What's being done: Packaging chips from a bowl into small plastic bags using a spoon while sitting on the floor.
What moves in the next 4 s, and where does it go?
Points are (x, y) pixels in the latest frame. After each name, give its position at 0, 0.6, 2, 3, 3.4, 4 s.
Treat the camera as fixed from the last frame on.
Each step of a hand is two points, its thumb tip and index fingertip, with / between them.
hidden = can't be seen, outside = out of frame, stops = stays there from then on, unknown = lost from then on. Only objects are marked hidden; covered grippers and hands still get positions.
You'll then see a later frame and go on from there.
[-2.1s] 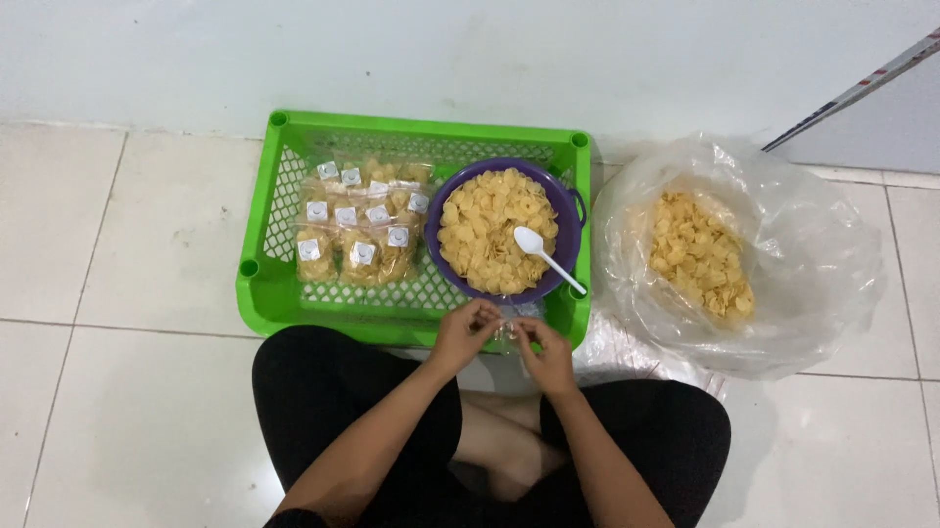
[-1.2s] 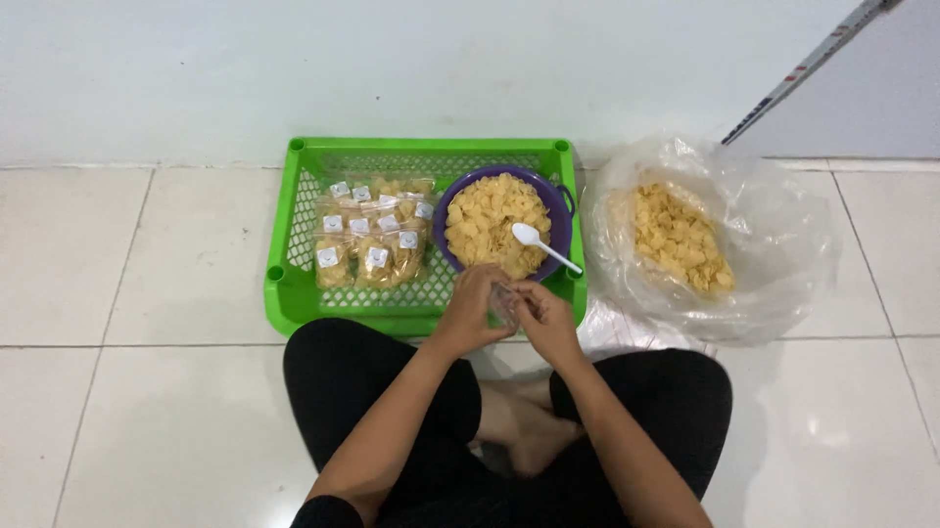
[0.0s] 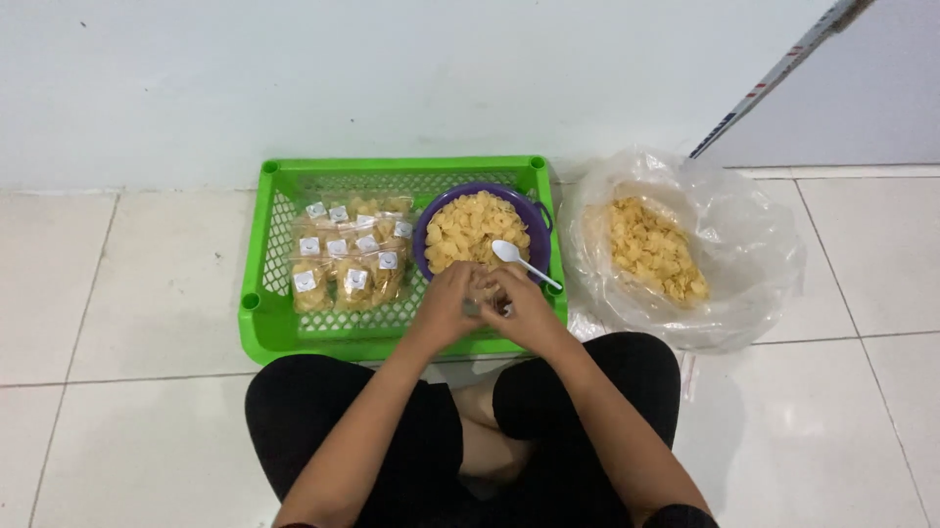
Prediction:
white plastic spoon: (523, 263) (539, 283) (538, 278) (520, 283) (568, 258) (545, 277)
left hand: (492, 311)/(484, 277) (499, 298)/(479, 261) (500, 304)/(469, 263) (512, 305)/(476, 266) (497, 296)/(464, 263) (510, 309)/(479, 271)
right hand: (481, 306)/(483, 286) (552, 300)/(572, 282) (546, 264)/(536, 278) (550, 275)/(535, 280) (589, 262)/(579, 262) (576, 269)/(556, 273)

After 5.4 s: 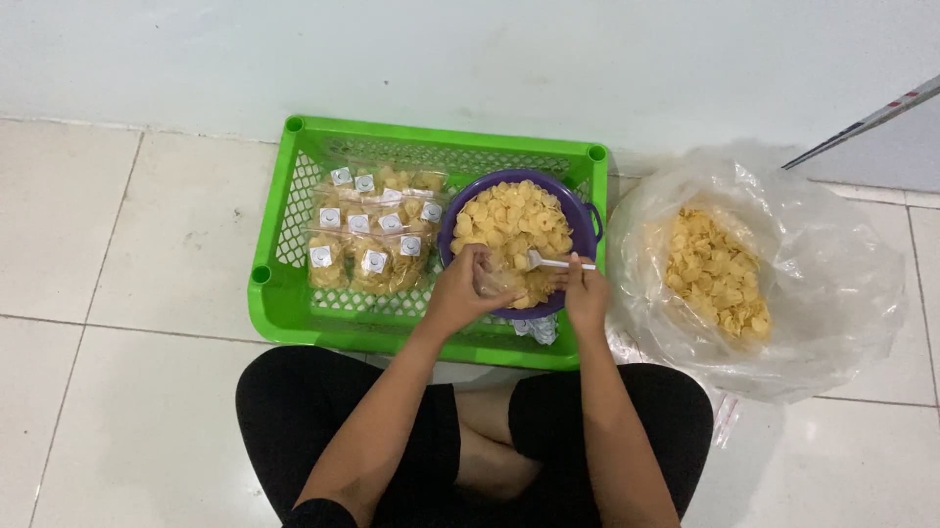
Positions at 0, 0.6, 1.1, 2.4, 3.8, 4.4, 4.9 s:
white plastic spoon: (557, 263) (570, 270) (572, 266) (558, 268) (535, 285) (568, 268) (564, 267)
right hand: (566, 257)/(555, 264) (608, 266)/(584, 264) (619, 267)/(589, 265) (587, 265)/(567, 262) (571, 284)/(551, 285) (593, 268)/(576, 267) (603, 268)/(577, 265)

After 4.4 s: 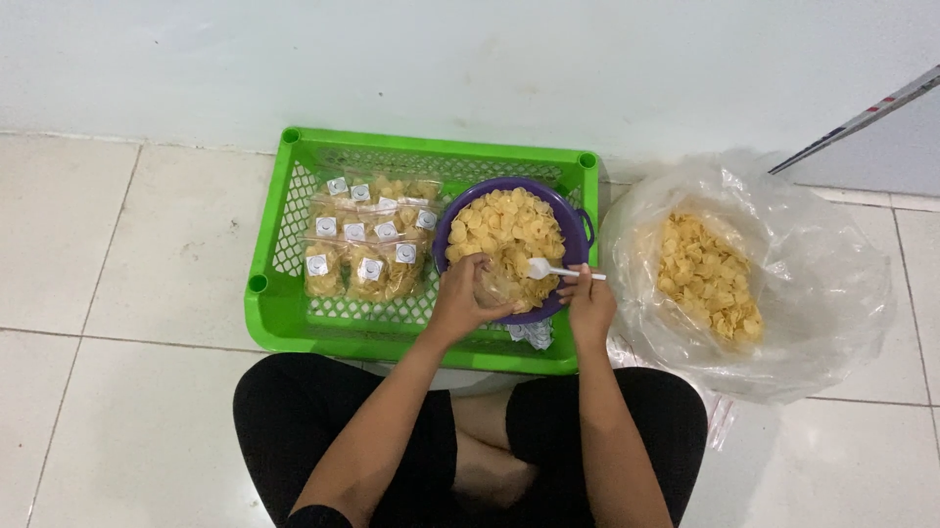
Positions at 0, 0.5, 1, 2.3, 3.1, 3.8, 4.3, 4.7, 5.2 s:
white plastic spoon: (562, 271) (558, 270) (567, 271) (555, 271) (545, 267) (533, 273) stops
right hand: (587, 271)/(570, 270) (596, 271)/(572, 268) (619, 273)/(590, 271) (580, 272)/(565, 271) (585, 272)/(562, 266) (575, 281)/(553, 277) (564, 276)/(549, 270) stops

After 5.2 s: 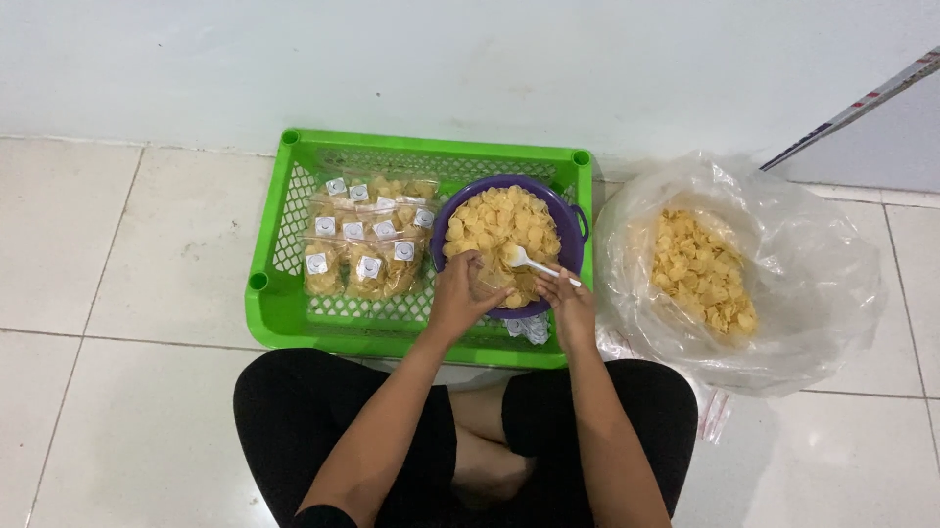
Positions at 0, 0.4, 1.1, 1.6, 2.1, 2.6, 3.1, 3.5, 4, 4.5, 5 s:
small clear zip bag: (489, 280) (488, 279) (487, 281) (489, 280) (487, 283) (485, 292) (502, 322) (481, 307) (482, 294) (486, 286) (484, 286)
left hand: (510, 292)/(478, 255) (511, 292)/(477, 256) (508, 292)/(474, 254) (509, 292)/(477, 254) (507, 299)/(482, 257) (505, 305)/(478, 265) (507, 333)/(508, 292) (492, 324)/(475, 279) (498, 309)/(476, 269) (507, 299)/(477, 258) (510, 303)/(476, 255)
right hand: (563, 270)/(550, 264) (585, 268)/(565, 260) (570, 277)/(548, 271) (602, 276)/(574, 269) (580, 274)/(578, 275) (554, 284)/(558, 278) (504, 320)/(505, 314) (596, 291)/(592, 276) (575, 269)/(579, 267) (580, 269)/(567, 266) (595, 272)/(579, 269)

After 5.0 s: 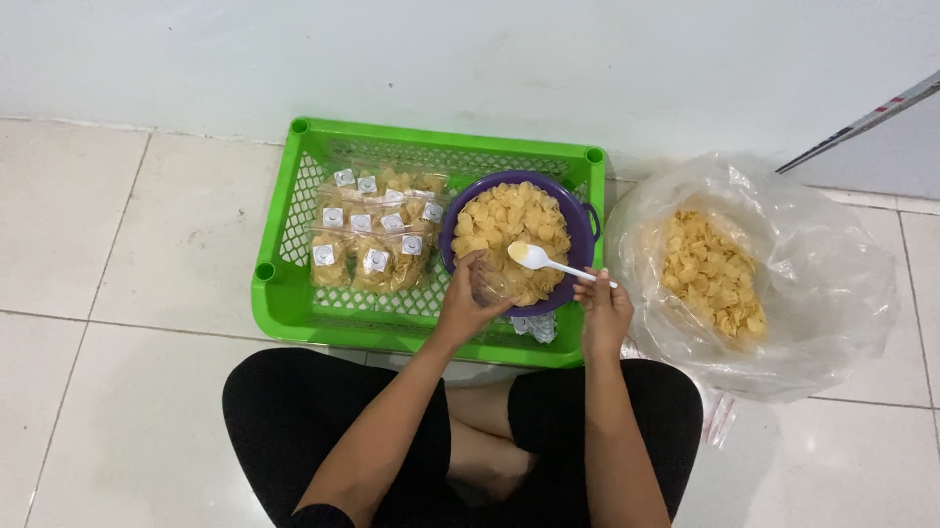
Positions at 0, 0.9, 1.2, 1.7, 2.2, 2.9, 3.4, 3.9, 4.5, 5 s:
white plastic spoon: (558, 267) (570, 267) (550, 267) (545, 267) (546, 269) (535, 280) (570, 269) (557, 266) (554, 268) (562, 262)
right hand: (605, 273)/(588, 269) (608, 273)/(592, 272) (582, 272)/(568, 268) (575, 272)/(562, 269) (584, 274)/(570, 271) (585, 282)/(568, 283) (590, 272)/(586, 274) (600, 275)/(579, 269) (610, 275)/(586, 273) (613, 286)/(592, 279)

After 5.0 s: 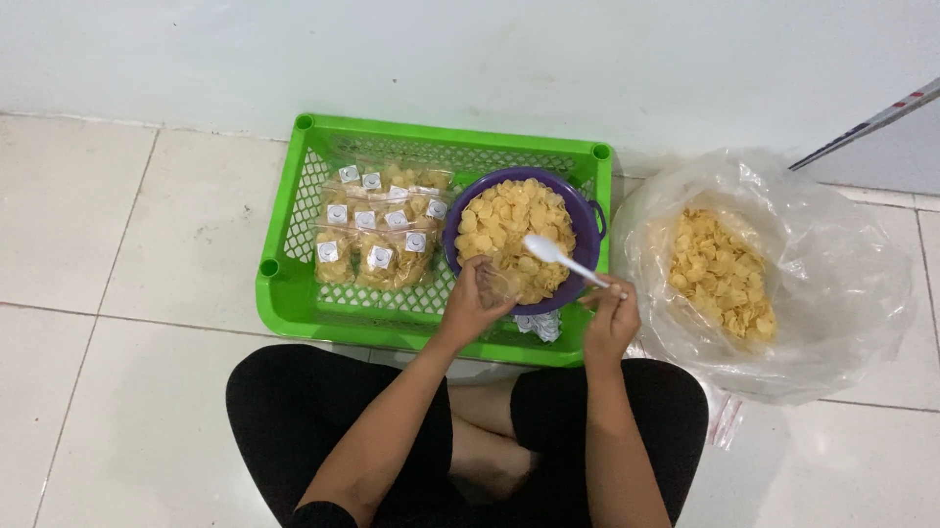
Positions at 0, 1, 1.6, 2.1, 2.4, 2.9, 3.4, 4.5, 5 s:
white plastic spoon: (567, 261) (568, 264) (546, 280) (545, 277) (556, 263) (533, 276) stops
small clear zip bag: (498, 285) (496, 285) (499, 288) (498, 289) (493, 283) (487, 312) (514, 301) (502, 319) (500, 334)
left hand: (519, 300)/(490, 262) (518, 300)/(489, 261) (524, 301)/(491, 259) (523, 302)/(493, 262) (518, 296)/(486, 260) (520, 334)/(486, 281) (512, 324)/(506, 305) (501, 316)/(495, 310) (511, 330)/(504, 309)
right hand: (618, 286)/(598, 279) (624, 275)/(600, 271) (606, 280)/(580, 279) (601, 285)/(576, 282) (571, 284)/(569, 275) (481, 364)/(495, 321) (514, 317)/(522, 287) (516, 318)/(523, 306) (509, 322)/(512, 324)

